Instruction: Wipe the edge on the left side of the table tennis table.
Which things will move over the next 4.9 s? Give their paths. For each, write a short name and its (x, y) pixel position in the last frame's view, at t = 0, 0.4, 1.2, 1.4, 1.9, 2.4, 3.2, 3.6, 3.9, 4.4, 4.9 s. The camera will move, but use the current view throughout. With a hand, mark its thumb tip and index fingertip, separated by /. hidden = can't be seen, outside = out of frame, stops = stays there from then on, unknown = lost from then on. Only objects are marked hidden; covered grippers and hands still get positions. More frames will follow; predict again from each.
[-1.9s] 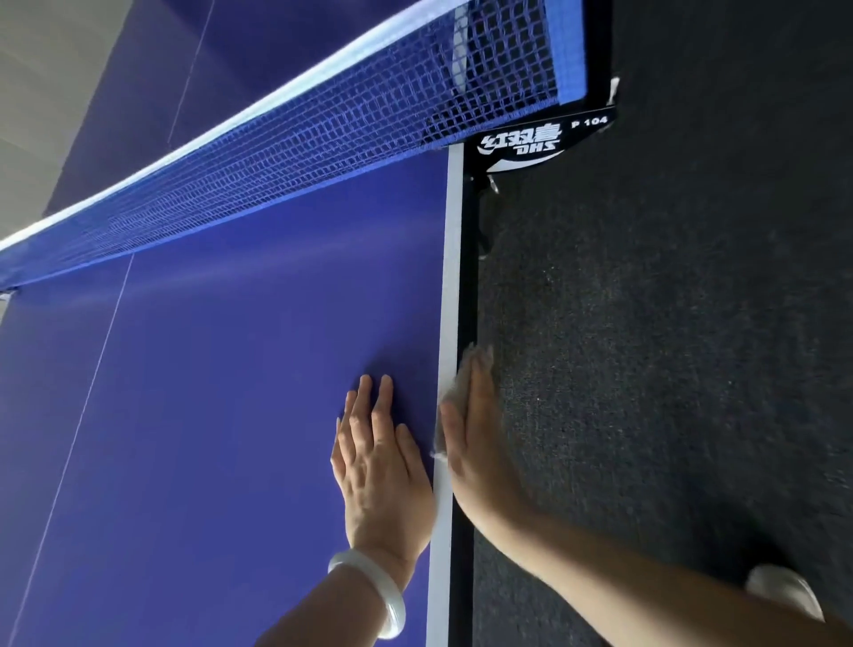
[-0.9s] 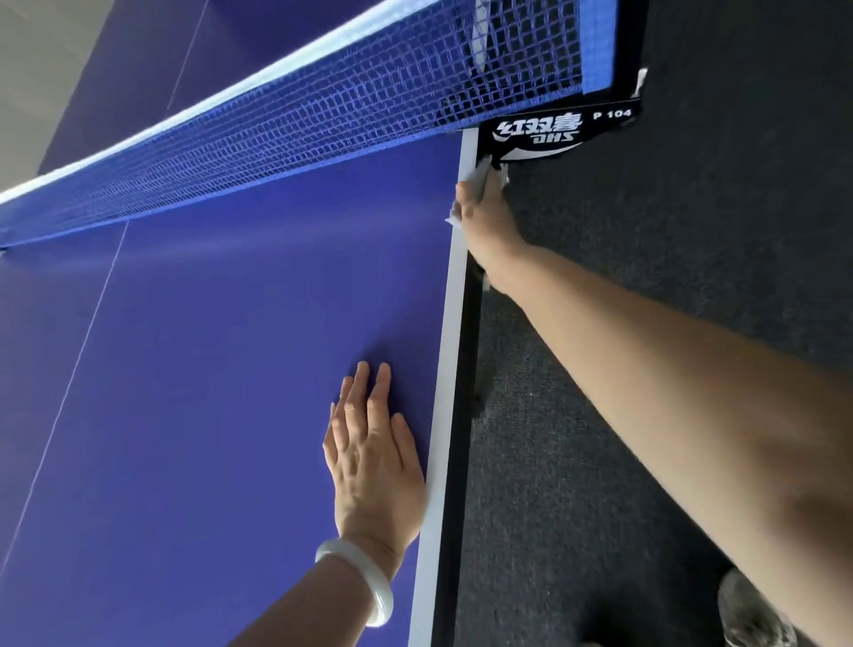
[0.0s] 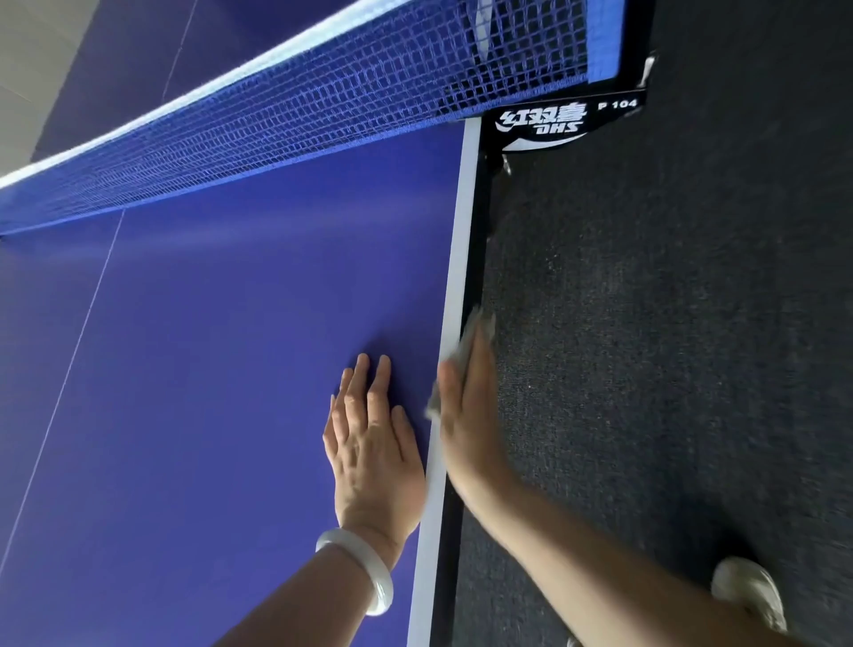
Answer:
small light grey cloth: (461, 358) (475, 198) (454, 419) (454, 412) (430, 612) outside outside outside outside outside outside
left hand: (389, 413)/(378, 358) (388, 412)/(379, 360) (367, 429)/(380, 382) (372, 518)/(370, 461) (352, 581)/(353, 505) (353, 569)/(352, 507) (344, 567)/(357, 525) outside outside outside outside
right hand: (443, 355)/(479, 311) (461, 189)/(488, 158) (440, 424)/(472, 374) (443, 417)/(475, 372) (410, 600)/(453, 546) outside outside outside/(457, 635) outside outside outside

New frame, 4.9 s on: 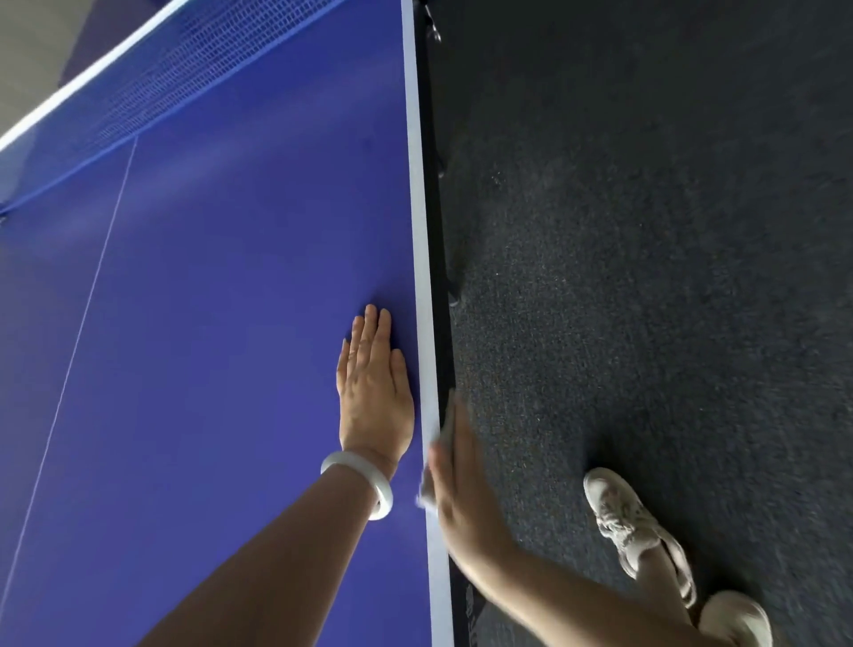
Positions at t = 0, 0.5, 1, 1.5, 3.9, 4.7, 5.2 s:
small light grey cloth: (441, 448) (446, 528) (448, 516) (445, 498) outside outside outside
left hand: (385, 352)/(377, 311) (386, 351)/(378, 311) (387, 351)/(376, 313) (383, 537)/(386, 484) outside outside outside
right hand: (433, 445)/(447, 395) (404, 555)/(434, 486) (423, 516)/(455, 462) (422, 502)/(459, 443) outside outside outside

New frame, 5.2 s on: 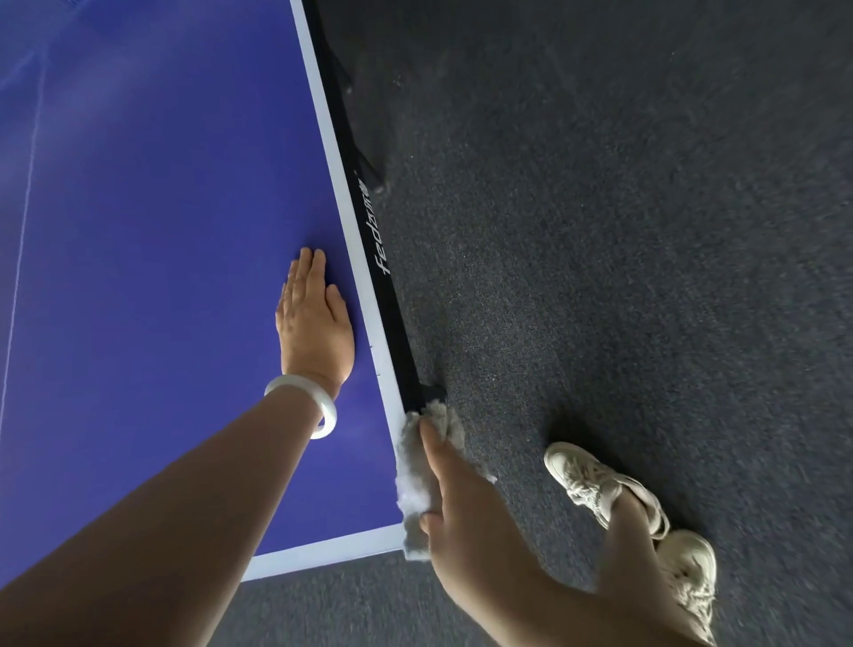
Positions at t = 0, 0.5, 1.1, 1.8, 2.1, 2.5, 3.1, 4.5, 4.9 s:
small light grey cloth: (421, 471) (405, 366) (367, 285) (349, 198) (358, 249) (345, 183) (324, 109) (318, 75) (316, 70)
left hand: (323, 287)/(311, 251) (323, 287)/(310, 250) (322, 287)/(311, 251) (326, 288)/(315, 256) (328, 285)/(320, 260) (286, 162)/(292, 146) (279, 130)/(262, 108) (288, 129)/(276, 126) (268, 25)/(253, 6)
right hand: (418, 496)/(420, 406) (385, 378)/(399, 321) (369, 269)/(365, 236) (328, 179)/(357, 193) (335, 222)/(357, 249) (330, 166)/(355, 173) (312, 85)/(328, 104) (308, 52)/(318, 76) (311, 53)/(315, 67)

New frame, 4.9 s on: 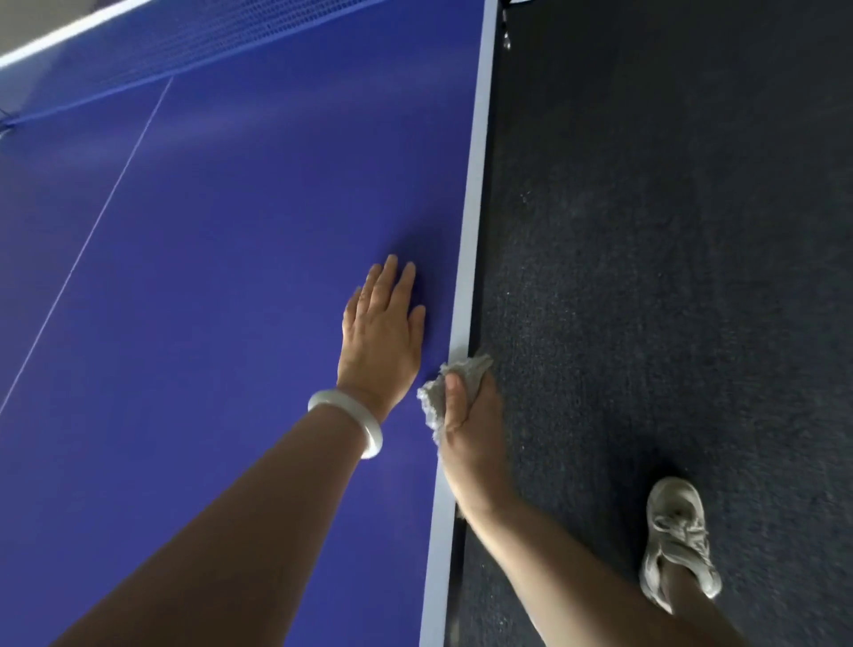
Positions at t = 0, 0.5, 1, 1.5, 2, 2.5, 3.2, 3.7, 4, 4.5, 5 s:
small light grey cloth: (450, 391) (460, 271) (466, 224) (465, 224) (469, 167) (473, 138) (474, 121) (475, 124) (478, 88) (479, 23) (477, 71)
left hand: (412, 305)/(402, 263) (414, 278)/(402, 238) (417, 273)/(404, 239) (432, 179)/(431, 157) (438, 134)/(430, 103) (440, 131)/(430, 99) (443, 120)/(429, 102) (450, 73)/(448, 52) (453, 51)/(448, 40) (453, 62)/(449, 45) (449, 65)/(448, 45)
right hand: (453, 375)/(451, 372) (459, 249)/(459, 256) (465, 200)/(462, 218) (464, 203)/(475, 216) (465, 146)/(481, 152) (474, 119)/(470, 126) (475, 95)/(470, 119) (475, 102)/(474, 119) (475, 61)/(484, 88) outside/(487, 25) (478, 45)/(482, 61)

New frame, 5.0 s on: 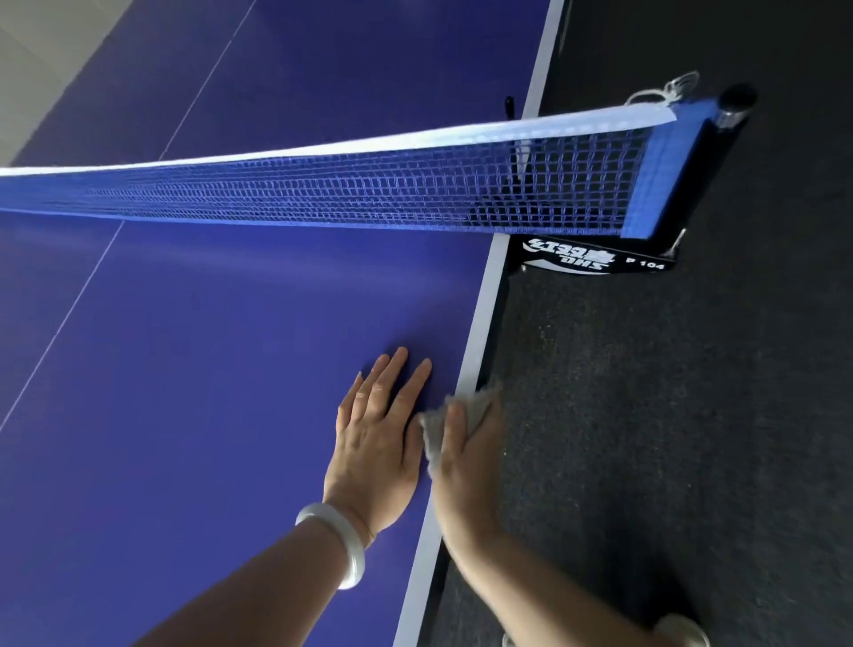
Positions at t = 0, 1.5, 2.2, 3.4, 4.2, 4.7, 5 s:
small light grey cloth: (453, 420) outside outside outside outside outside outside
left hand: (412, 411)/(420, 363) outside/(304, 616) outside/(302, 621) outside outside outside outside
right hand: (456, 396)/(469, 378) outside/(394, 646) outside outside outside outside outside

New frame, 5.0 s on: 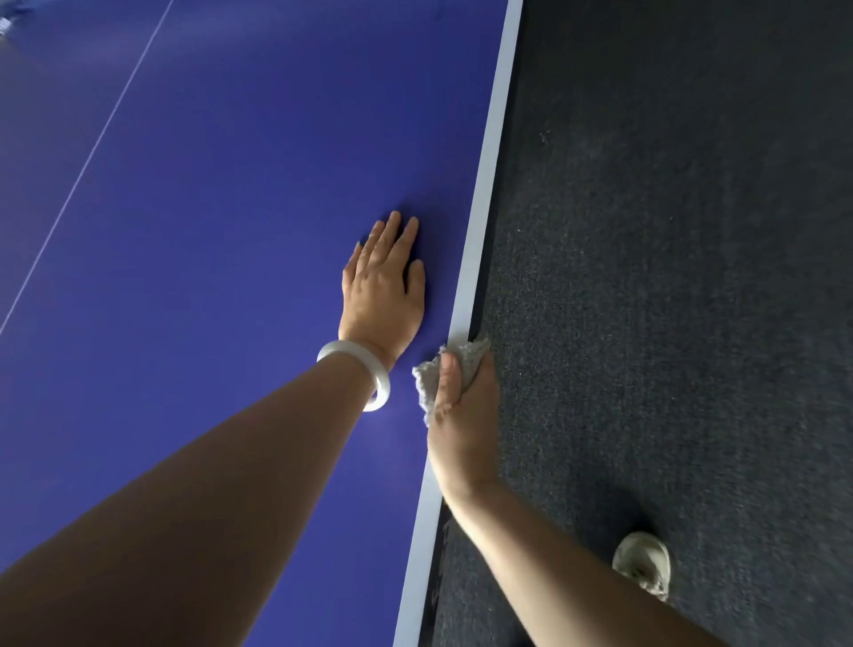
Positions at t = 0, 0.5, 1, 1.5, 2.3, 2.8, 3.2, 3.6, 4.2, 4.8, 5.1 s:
small light grey cloth: (446, 374) (450, 360) (428, 493) outside outside outside outside outside (440, 419) (484, 149) (478, 204)
left hand: (411, 259)/(409, 217) (360, 524)/(361, 458) (352, 546)/(356, 474) (350, 533)/(353, 475) outside/(336, 611) outside/(330, 617) outside/(332, 610) outside/(339, 603) (430, 305)/(436, 258) (429, 258)/(437, 220) (432, 260)/(439, 222)
right hand: (448, 351)/(465, 349) (452, 346)/(465, 343) (421, 471)/(440, 457) outside/(418, 617) (403, 643)/(400, 621) outside outside outside/(417, 614) (433, 416)/(455, 384) (479, 132)/(486, 140) (473, 186)/(503, 176)

